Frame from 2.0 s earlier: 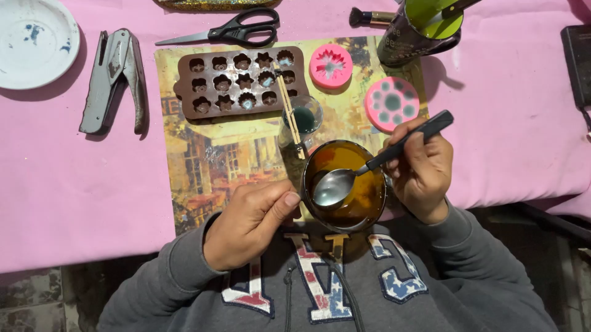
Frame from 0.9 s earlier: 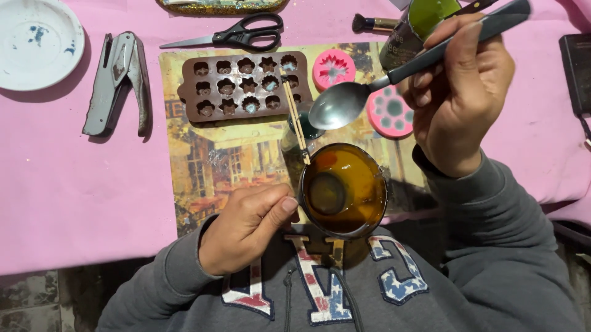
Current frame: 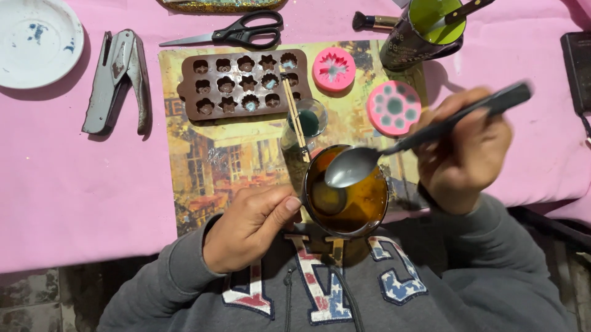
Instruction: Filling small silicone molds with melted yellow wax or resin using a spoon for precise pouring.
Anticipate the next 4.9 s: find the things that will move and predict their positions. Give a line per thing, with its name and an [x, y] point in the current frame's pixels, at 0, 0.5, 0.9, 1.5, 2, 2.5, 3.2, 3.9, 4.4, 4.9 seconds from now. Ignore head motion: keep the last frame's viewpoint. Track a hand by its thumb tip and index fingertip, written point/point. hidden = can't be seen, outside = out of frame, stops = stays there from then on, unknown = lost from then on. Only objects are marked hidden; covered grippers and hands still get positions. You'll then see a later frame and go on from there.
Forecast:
amber glass mug: [345, 191] [354, 192] [354, 182] [316, 218] [261, 186] [293, 156] [514, 133] [489, 70] [487, 39] [490, 39]
black-handled spoon: [425, 136] [394, 165] [402, 157] [383, 193] [344, 142] [419, 96] [551, 103] [498, 28] [486, 8] [493, 8]
left hand: [296, 201]/[285, 220] [295, 198]/[290, 223] [293, 190]/[290, 215] [252, 223]/[247, 243] [179, 205]/[188, 235] [180, 173]/[192, 212] [418, 147]/[418, 166] [436, 92]/[436, 106] [446, 66]/[443, 79] [450, 64]/[442, 78]
right hand: [476, 113]/[445, 118] [431, 148]/[397, 143] [431, 184]/[397, 126] [452, 193]/[416, 149] [401, 157]/[376, 163] [438, 136]/[414, 142] [536, 120]/[529, 110] [504, 79]/[471, 63] [531, 110]/[493, 98] [530, 109]/[492, 100]

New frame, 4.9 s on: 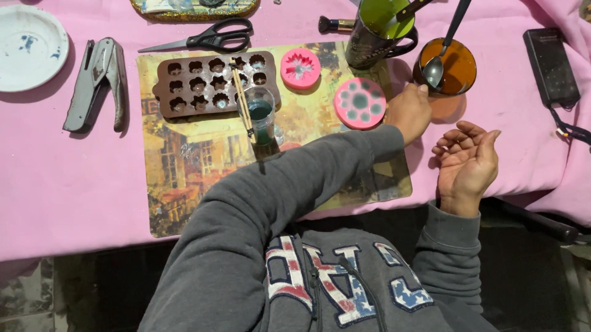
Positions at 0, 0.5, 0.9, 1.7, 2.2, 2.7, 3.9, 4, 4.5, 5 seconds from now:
amber glass mug: [445, 69] [420, 109] stops
black-handled spoon: [448, 40] [428, 77] stops
clear glass with green wax and wooden sticks: [260, 113] [260, 113] [260, 113] [270, 148] [233, 168] [147, 103] [187, 62] stops
brown silicone mold tray: [217, 86] [217, 86] [217, 86] [217, 86] [215, 111] [242, 144] [260, 159] stops
dark mug with green interior: [380, 30] [380, 30] [380, 30] [380, 30] [380, 30] [380, 30] [380, 30] [380, 30] [380, 30] [389, 59]
wooden-handled spoon: [406, 12] [406, 12] [406, 12] [406, 12] [406, 12] [406, 12] [406, 12] [406, 12] [406, 12] [425, 44]
left hand: [423, 88]/[418, 100] [408, 191]/[394, 163] [250, 186]/[215, 156] [275, 168]/[272, 132] [261, 191]/[246, 145] [194, 129]/[167, 90] [214, 97]/[198, 62] [215, 99]/[198, 58] [214, 98]/[193, 51] [212, 103]/[191, 56]
right hand: [501, 132]/[464, 124] [505, 137]/[479, 137] [308, 122]/[303, 118] [283, 122]/[290, 129] [281, 129]/[284, 139] [307, 160]/[315, 172] [429, 89]/[437, 89] [429, 88]/[445, 79] [430, 78]/[451, 59] [438, 76]/[446, 55]

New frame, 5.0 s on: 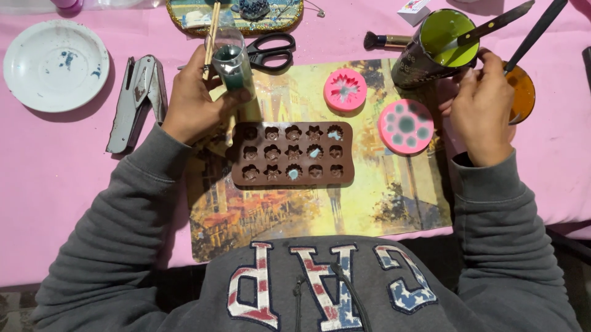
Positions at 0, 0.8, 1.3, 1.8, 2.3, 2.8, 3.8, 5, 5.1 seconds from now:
dark mug with green interior: [437, 49] [433, 45] [431, 44] [418, 59] [310, 160] [285, 193] [298, 191] [298, 156] [298, 155]
wooden-handled spoon: [477, 33] [463, 26] [457, 28] [458, 42] [342, 146] [317, 196] [325, 201] [317, 183] [317, 180]
left hand: [251, 98]/[235, 53] [358, 150]/[353, 149] [419, 82]/[404, 14] [400, 101]/[396, 28] [319, 207]/[284, 125] [309, 227]/[277, 155] [292, 240]/[289, 126] [283, 209]/[286, 225] [285, 207]/[285, 224]
right hand: [471, 72]/[478, 51] [477, 40]/[467, 53] [459, 31]/[458, 63] [451, 53]/[443, 83] [347, 165]/[343, 167] [324, 223]/[323, 192] [322, 224]/[278, 159] [330, 239]/[341, 161] [319, 223]/[332, 176]

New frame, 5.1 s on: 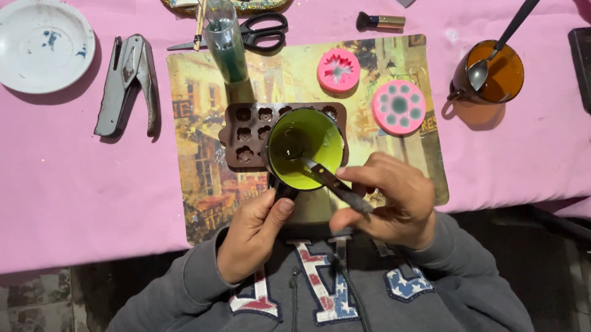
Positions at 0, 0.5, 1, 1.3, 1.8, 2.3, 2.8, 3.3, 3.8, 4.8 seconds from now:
dark mug with green interior: [305, 150] [299, 148] [294, 145] [294, 146] [274, 141] [245, 144] [246, 145] [252, 147] [265, 147] [303, 151]
wooden-handled spoon: [328, 180] [342, 150] [341, 145] [353, 139] [385, 125] [387, 122] [389, 123] [389, 128] [404, 120] [355, 144]
left hand: [288, 204]/[288, 220] [288, 202]/[289, 213] [277, 200]/[283, 213] [276, 201]/[284, 213] [258, 199]/[261, 220] [230, 210]/[239, 230] [231, 209]/[238, 233] [235, 212]/[241, 234] [245, 208]/[251, 228] [277, 204]/[278, 223]
right hand: [328, 224]/[341, 173] [380, 145]/[365, 137] [419, 125]/[395, 128] [431, 119]/[407, 121] [465, 112]/[443, 109] [451, 117]/[432, 116] [448, 117]/[432, 117] [440, 133]/[428, 126] [469, 119]/[450, 116] [431, 126]/[409, 117]

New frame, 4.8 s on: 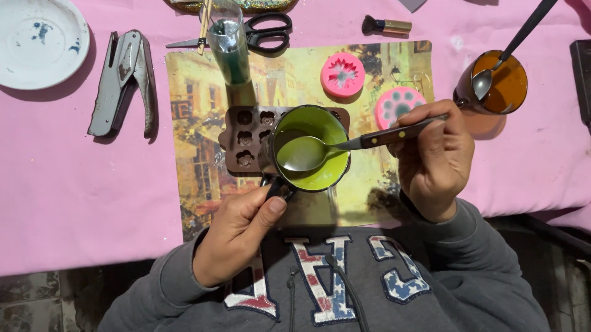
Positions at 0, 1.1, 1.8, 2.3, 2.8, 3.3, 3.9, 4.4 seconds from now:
dark mug with green interior: [307, 148] [307, 150] [307, 148] [291, 147] [265, 143] [270, 147] [273, 147] [287, 146]
wooden-handled spoon: [360, 143] [354, 146] [368, 133] [400, 121] [396, 117] [394, 115] [384, 130] [417, 112]
left hand: [280, 202]/[281, 221] [282, 203]/[280, 223] [278, 201]/[272, 226] [263, 202]/[261, 226] [237, 206]/[238, 229] [243, 208]/[241, 232] [244, 206]/[240, 233] [259, 202]/[251, 227]
right hand: [438, 127]/[415, 117] [414, 125]/[394, 121] [447, 97]/[420, 103] [472, 100]/[451, 99] [463, 105]/[442, 107] [456, 107]/[439, 108] [431, 137]/[422, 128] [506, 93]/[474, 95]

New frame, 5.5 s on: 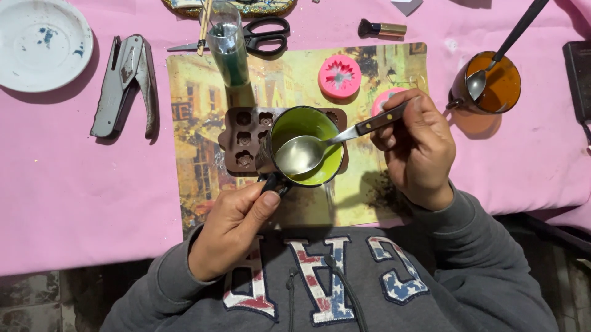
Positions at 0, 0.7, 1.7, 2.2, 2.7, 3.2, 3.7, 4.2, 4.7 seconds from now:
dark mug with green interior: [304, 147] [305, 147] [286, 139] [269, 134] [273, 136] [274, 136] [274, 136] [280, 140] [304, 147]
wooden-handled spoon: [346, 135] [363, 128] [407, 111] [392, 112] [391, 109] [391, 105] [376, 120] [383, 120] [355, 129]
left hand: [275, 196]/[269, 221] [275, 196]/[265, 223] [257, 194]/[260, 214] [240, 194]/[243, 216] [243, 193]/[242, 219] [245, 195]/[240, 220] [245, 195]/[241, 219] [250, 196]/[249, 219] [272, 196]/[267, 220]
right hand: [412, 101]/[396, 104] [437, 95]/[415, 100] [483, 89]/[458, 92] [452, 100]/[435, 101] [456, 97]/[437, 100] [455, 92]/[436, 94] [430, 108]/[415, 108] [449, 103]/[432, 105] [423, 112]/[401, 105]

